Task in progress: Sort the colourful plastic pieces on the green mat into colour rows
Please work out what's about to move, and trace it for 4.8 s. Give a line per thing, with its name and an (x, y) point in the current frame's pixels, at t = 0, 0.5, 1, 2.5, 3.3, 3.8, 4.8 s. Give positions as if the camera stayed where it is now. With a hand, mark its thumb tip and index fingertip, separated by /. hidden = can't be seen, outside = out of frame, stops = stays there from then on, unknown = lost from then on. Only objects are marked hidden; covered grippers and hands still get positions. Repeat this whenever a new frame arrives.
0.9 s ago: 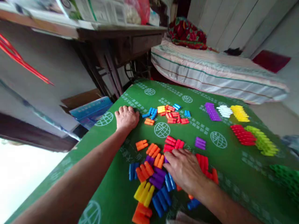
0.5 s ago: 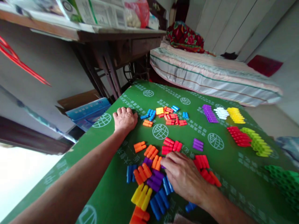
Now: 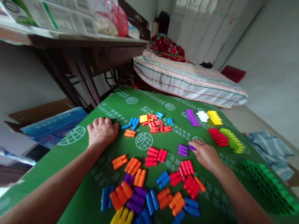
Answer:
purple plastic piece: (192, 147) (194, 139) (192, 111) stops
purple plastic piece: (137, 199) (137, 199) (137, 199) (137, 199) (137, 199) (142, 201) (145, 183)
right hand: (195, 150)/(188, 146) (193, 139)/(191, 137) (191, 112)/(192, 111) (191, 111)/(191, 112) (134, 211)/(134, 207) (139, 194)/(145, 196) (146, 192)/(151, 182)

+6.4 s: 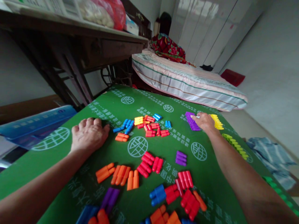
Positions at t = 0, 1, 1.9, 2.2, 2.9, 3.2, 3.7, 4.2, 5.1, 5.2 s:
purple plastic piece: (110, 198) (110, 198) (108, 212) (174, 145) (187, 147) (198, 127) (196, 124) stops
right hand: (192, 116)/(197, 117) (195, 117)/(198, 119) (113, 215)/(113, 205) (171, 142)/(173, 151) (188, 151)/(184, 146) (195, 129)/(196, 125) (193, 125)/(196, 123) (196, 121)/(199, 123) (196, 125)/(200, 121) (195, 125)/(199, 121)

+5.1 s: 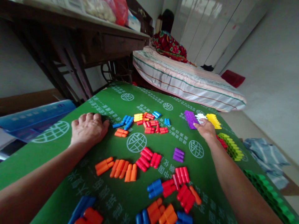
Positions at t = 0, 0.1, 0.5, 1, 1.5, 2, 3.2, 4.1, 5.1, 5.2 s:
purple plastic piece: (178, 154) (178, 154) (178, 154) (178, 154) (179, 154) (195, 117) (196, 118) hidden hidden hidden
blue plastic piece: (83, 208) (83, 208) (83, 208) (83, 208) (83, 208) (83, 208) (83, 208) (83, 208) (78, 202) (83, 203)
left hand: (109, 121)/(100, 120) (109, 121)/(100, 120) (109, 121)/(100, 120) (109, 121)/(100, 120) (109, 121)/(101, 119) (109, 121)/(100, 120) (109, 121)/(100, 120) (102, 121)/(97, 120) outside/(92, 194) outside/(90, 196)
right hand: (194, 124)/(198, 121) (194, 124)/(198, 121) (194, 124)/(197, 120) (194, 127)/(194, 127) (177, 158)/(174, 153) (192, 118)/(194, 114) (197, 115)/(198, 115) (193, 192)/(190, 183) (195, 192)/(190, 185) (196, 194)/(191, 185)

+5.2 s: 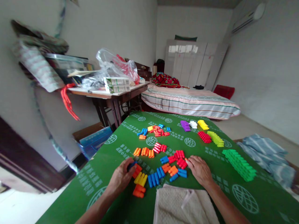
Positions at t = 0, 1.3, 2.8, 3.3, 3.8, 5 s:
blue plastic piece: (132, 166) (142, 164) stops
left hand: (135, 165)/(135, 162) (147, 193)/(145, 174) (155, 186)/(148, 169) (157, 183)/(150, 166) (156, 185)/(150, 167) (154, 189)/(151, 170)

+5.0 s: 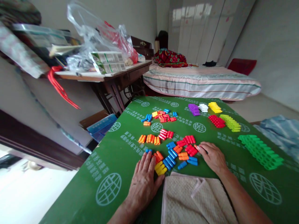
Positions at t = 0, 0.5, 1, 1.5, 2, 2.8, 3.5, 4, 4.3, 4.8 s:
narrow red plastic piece: hidden hidden hidden hidden hidden hidden (186, 140) (186, 140) (183, 141) (177, 142)
orange plastic piece: (158, 156) (160, 155) (163, 153) (166, 154) (164, 152) (164, 151) stops
blue plastic piece: (149, 151) (150, 150) (154, 151) (156, 151) (154, 150) stops
yellow plastic piece: (160, 169) (161, 167) (162, 164) (162, 164) (161, 161) (158, 160) stops
wide blue plastic piece: (169, 162) (169, 162) (169, 162) (169, 162) (169, 162) (169, 162) (169, 162) (169, 162) (170, 161) (168, 169)
red plastic piece: (181, 143) (181, 143) (181, 143) (181, 143) (181, 143) (181, 143) (181, 143) (181, 143) (179, 141) (173, 146)
red plastic piece: (190, 140) (190, 140) (190, 140) (190, 140) (190, 140) (190, 140) (190, 140) (190, 140) (186, 138) (181, 142)
red plastic piece: (192, 150) (192, 150) (192, 150) (192, 150) (192, 150) (192, 150) (192, 150) (192, 150) (187, 149) (185, 151)
left hand: (161, 174)/(155, 157) (160, 172)/(157, 156) (159, 170)/(160, 157) (159, 169)/(161, 158) (160, 165)/(158, 154) (145, 137)/(143, 134) (141, 125)/(143, 126) (141, 124)/(142, 125) stops
right hand: (199, 148)/(197, 148) (199, 149)/(197, 148) (199, 149)/(197, 148) (199, 149)/(198, 148) (199, 149)/(198, 148) (198, 149)/(197, 148) (199, 149)/(198, 148) (195, 145)/(195, 138) (185, 141)/(185, 135) (182, 147)/(180, 142)

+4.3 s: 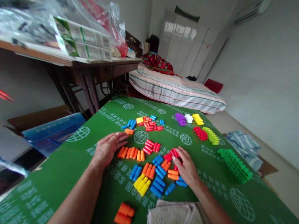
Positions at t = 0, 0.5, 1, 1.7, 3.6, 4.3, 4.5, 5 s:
narrow red plastic piece: (171, 156) (165, 158) (162, 157) (176, 148) (199, 127) hidden hidden hidden
wide blue plastic piece: (158, 187) (154, 198) stops
blue plastic piece: (161, 172) (157, 182) stops
blue plastic piece: (157, 161) (153, 162) (149, 161) stops
red plastic piece: (168, 157) (161, 163) (157, 163) stops
red plastic piece: (175, 152) (171, 158) (169, 161) stops
red plastic piece: (177, 167) (174, 170) stops
orange plastic piece: (166, 165) (162, 172) stops
light orange plastic piece: (173, 175) (170, 182) stops
red plastic piece: (156, 147) (156, 147) (156, 147) (156, 147) (156, 147) (156, 147) (157, 148) (163, 153)
red plastic piece: (149, 144) (149, 144) (149, 144) (149, 144) (149, 144) (149, 144) (149, 144) (159, 146)
right hand: (174, 156)/(174, 149) (171, 165)/(169, 158) (173, 162)/(169, 156) (176, 151)/(173, 145) (198, 126)/(201, 127) (168, 142)/(166, 140) (153, 150)/(148, 146) (164, 149)/(161, 146)

